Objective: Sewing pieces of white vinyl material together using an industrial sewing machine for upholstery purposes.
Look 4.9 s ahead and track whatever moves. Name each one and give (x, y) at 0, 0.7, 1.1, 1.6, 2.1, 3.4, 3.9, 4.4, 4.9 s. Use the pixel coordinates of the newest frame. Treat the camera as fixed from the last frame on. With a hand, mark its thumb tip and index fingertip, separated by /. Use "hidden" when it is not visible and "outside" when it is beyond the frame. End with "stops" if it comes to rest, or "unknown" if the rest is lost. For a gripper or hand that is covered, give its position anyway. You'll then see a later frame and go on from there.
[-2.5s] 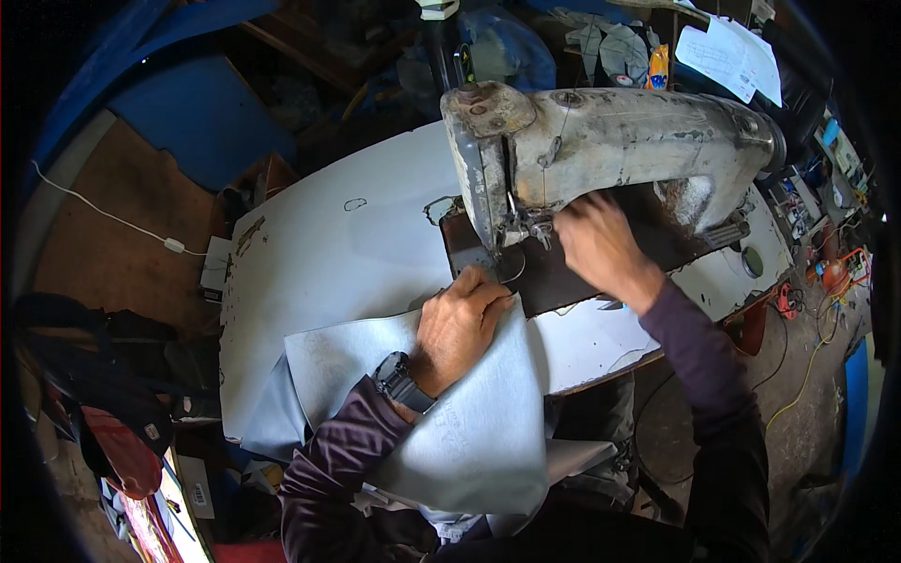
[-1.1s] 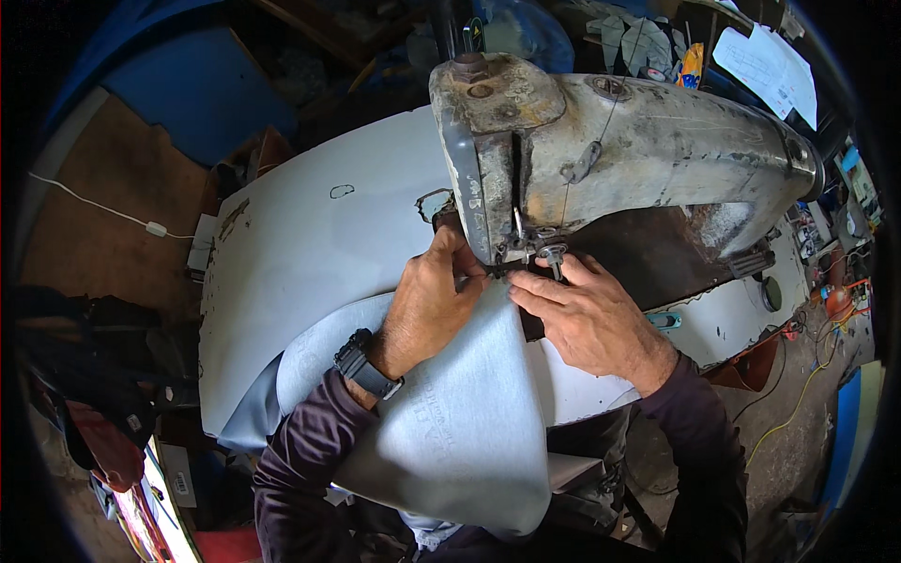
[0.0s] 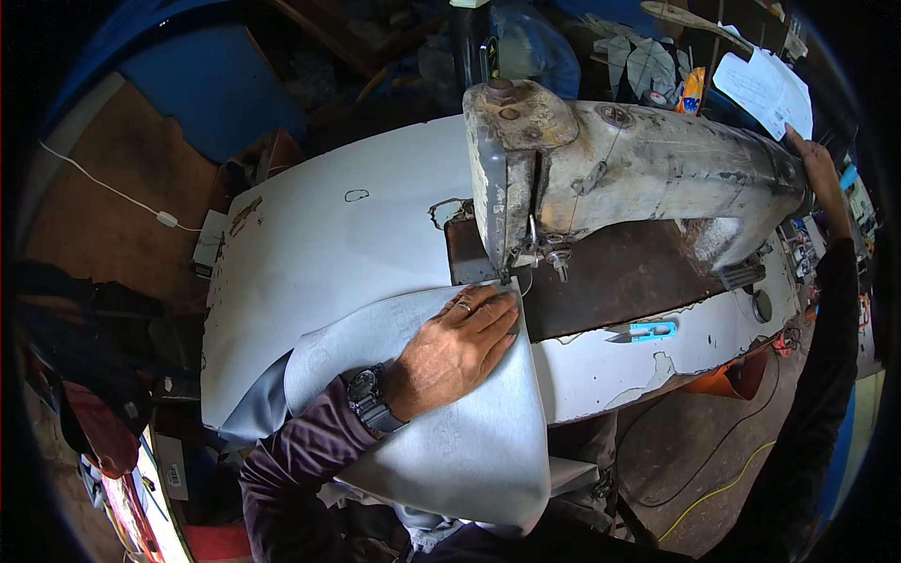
white and black vinyl sheet: (429, 401) (422, 402) (421, 403) (422, 403) (420, 396) (420, 397) (414, 386) (407, 385) (352, 363)
left hand: (505, 339)/(513, 308) (498, 342)/(507, 308) (496, 337)/(506, 306) (493, 339)/(500, 319) (497, 341)/(500, 321) (296, 460)/(263, 436) (270, 432)/(236, 435) (247, 435)/(235, 418) (59, 170)/(64, 142)
right hand: (792, 133)/(802, 156) (800, 152)/(789, 152) (780, 242)/(780, 223) (541, 352)/(524, 327) (545, 354)/(528, 329) (538, 497)/(537, 474) (564, 483)/(547, 476) (541, 490)/(523, 482) (485, 522)/(466, 515)

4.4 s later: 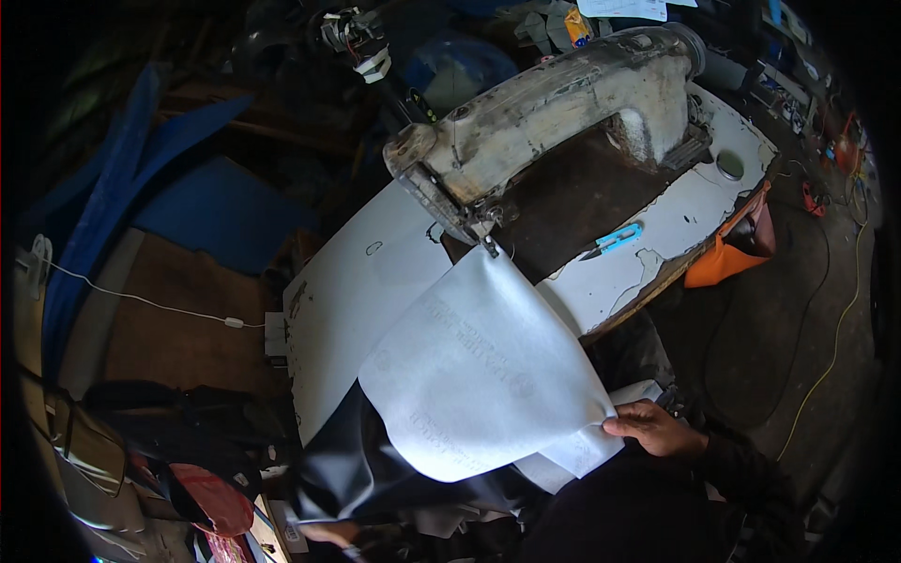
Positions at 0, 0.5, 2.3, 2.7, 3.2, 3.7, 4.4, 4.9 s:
white and black vinyl sheet: (465, 380) (401, 363) (439, 389) (439, 382) (434, 374) (432, 363) (441, 360) (443, 367)
left hand: (350, 477)/(335, 465) (125, 307)/(121, 287) (508, 329)/(511, 303) (507, 333)/(514, 308) (502, 322)/(507, 297) (489, 297)/(492, 274) (469, 258)/(471, 246) (400, 352)/(381, 332)
right hand: (603, 423)/(590, 425) (560, 470)/(547, 472) (561, 369)/(544, 350) (560, 365)/(545, 349) (552, 347)/(536, 334) (543, 316)/(526, 303) (527, 286)/(513, 275) (543, 417)/(538, 395)

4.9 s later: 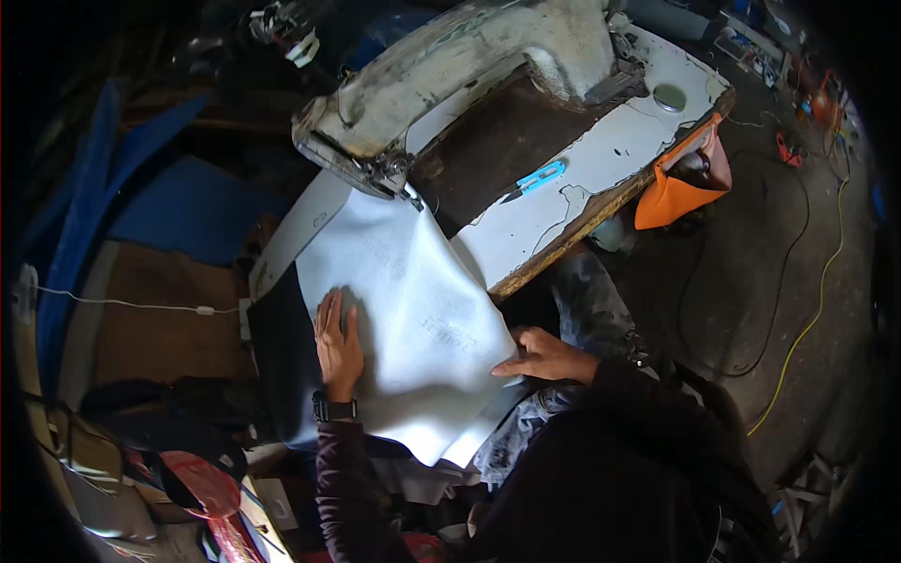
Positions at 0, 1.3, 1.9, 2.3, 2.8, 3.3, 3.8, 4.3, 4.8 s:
white and black vinyl sheet: (394, 321) (395, 319) (392, 317) (378, 315) (384, 326) (382, 309) (385, 300) (378, 281) (378, 279)
left hand: (354, 310)/(337, 293) (427, 241)/(424, 215) (477, 386)/(510, 356) (448, 384)/(468, 371) (347, 344)/(328, 321) unknown
right hand: (495, 366)/(493, 344) (497, 407)/(500, 415) (509, 426)/(526, 420) (498, 307)/(490, 294) (509, 327)/(490, 311) (514, 314)/(498, 303) (495, 280)/(478, 270) (477, 251)/(460, 241) (464, 234)/(450, 224)

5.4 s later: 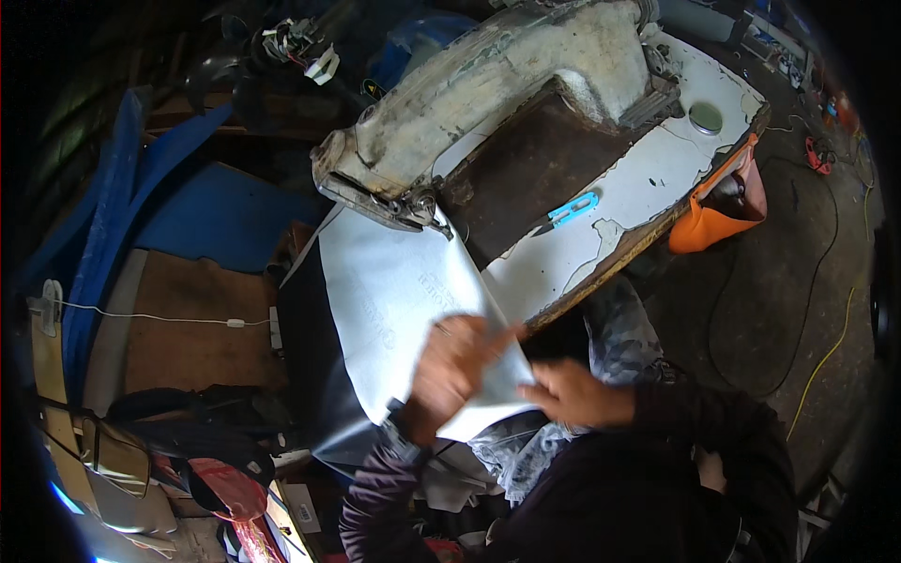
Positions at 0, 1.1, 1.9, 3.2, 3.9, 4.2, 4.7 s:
white and black vinyl sheet: (401, 317) (376, 311) (382, 307) (385, 312) (384, 313) (391, 318) (389, 323)
sewing machine handwheel: (646, 10) (646, 10) (646, 10) (646, 10) outside outside outside
left hand: (475, 353)/(503, 326) (472, 306)/(471, 279) (469, 301)/(471, 275) (448, 286)/(453, 261) (460, 286)/(464, 262) (465, 299)/(470, 268) (447, 286)/(456, 259)
right hand: (518, 394)/(525, 386) (515, 328)/(497, 309) (511, 321)/(494, 302) (471, 313)/(462, 290) outside outside (519, 379)/(533, 374)

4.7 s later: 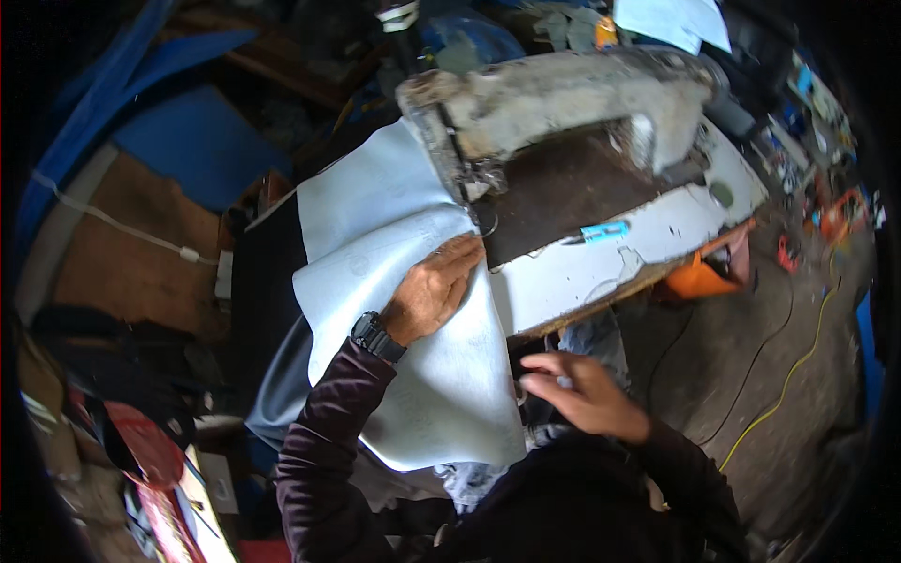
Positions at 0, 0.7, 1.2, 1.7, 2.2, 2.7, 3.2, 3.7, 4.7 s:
white and black vinyl sheet: (387, 296) (397, 291) (401, 289) (407, 290) (412, 286) (411, 285) (407, 270) (398, 280) (393, 293)
left hand: (461, 273)/(478, 249) (460, 412)/(452, 397) (426, 277)/(436, 258) (430, 320)/(424, 279) (374, 360)/(342, 321) (357, 332)/(336, 293) unknown
right hand: (527, 379)/(533, 378) (513, 336)/(519, 326) (500, 315)/(489, 290) (550, 286)/(534, 280) (551, 285)/(535, 280) (537, 282)/(520, 271) (526, 287)/(510, 273) (514, 272)/(500, 262) (530, 335)/(516, 317)

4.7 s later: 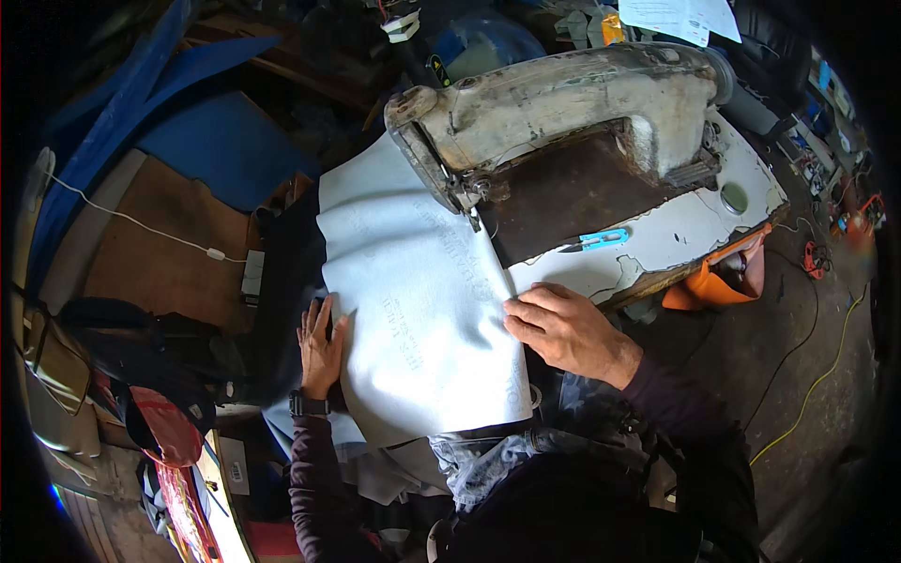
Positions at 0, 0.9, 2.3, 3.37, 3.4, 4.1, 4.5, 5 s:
white and black vinyl sheet: (401, 293) (404, 278) (387, 282) (390, 270) (390, 270) (386, 262) (379, 257) (374, 250)
left hand: (345, 321)/(330, 298) (350, 298)/(345, 278) (484, 344)/(495, 322) (484, 375)/(500, 330) (484, 375)/(500, 330) (469, 339)/(490, 304) (463, 320)/(487, 289) (459, 300)/(482, 271)
right hand: (525, 338)/(511, 320) (526, 317)/(513, 303) (518, 324)/(510, 316) (535, 358)/(526, 336) (534, 358)/(526, 336) (519, 339)/(514, 308) (514, 326)/(509, 289) (503, 309)/(504, 269)

